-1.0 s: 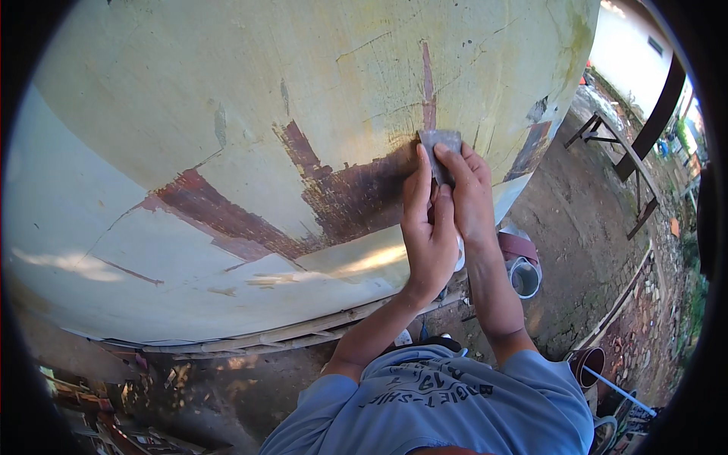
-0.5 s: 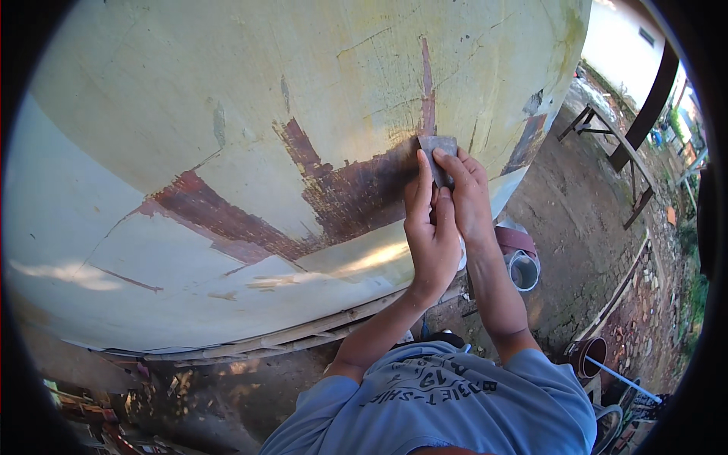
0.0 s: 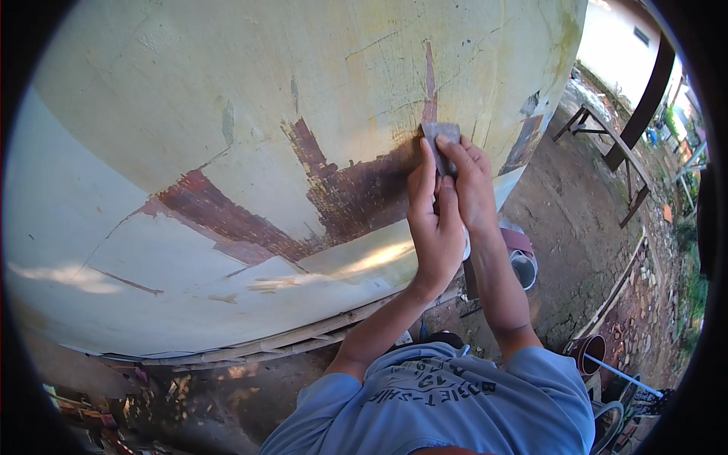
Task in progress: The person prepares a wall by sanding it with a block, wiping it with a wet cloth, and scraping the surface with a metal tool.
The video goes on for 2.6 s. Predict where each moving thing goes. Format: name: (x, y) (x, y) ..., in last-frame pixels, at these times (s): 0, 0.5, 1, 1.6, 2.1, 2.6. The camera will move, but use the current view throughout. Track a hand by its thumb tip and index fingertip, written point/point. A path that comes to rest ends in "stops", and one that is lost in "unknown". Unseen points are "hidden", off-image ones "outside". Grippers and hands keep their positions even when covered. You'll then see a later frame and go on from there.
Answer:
metal scraper with white handle: (444, 155) (451, 113) (455, 130) (455, 116) stops
left hand: (449, 181)/(429, 141) (458, 153)/(437, 112) (461, 155)/(439, 115) (462, 146)/(437, 105) (465, 140)/(437, 97) (470, 137)/(445, 96)
right hand: (446, 137)/(435, 142) (456, 107)/(443, 111) (458, 107)/(446, 112) (455, 99)/(443, 103) (458, 95)/(445, 100) (462, 93)/(448, 96)

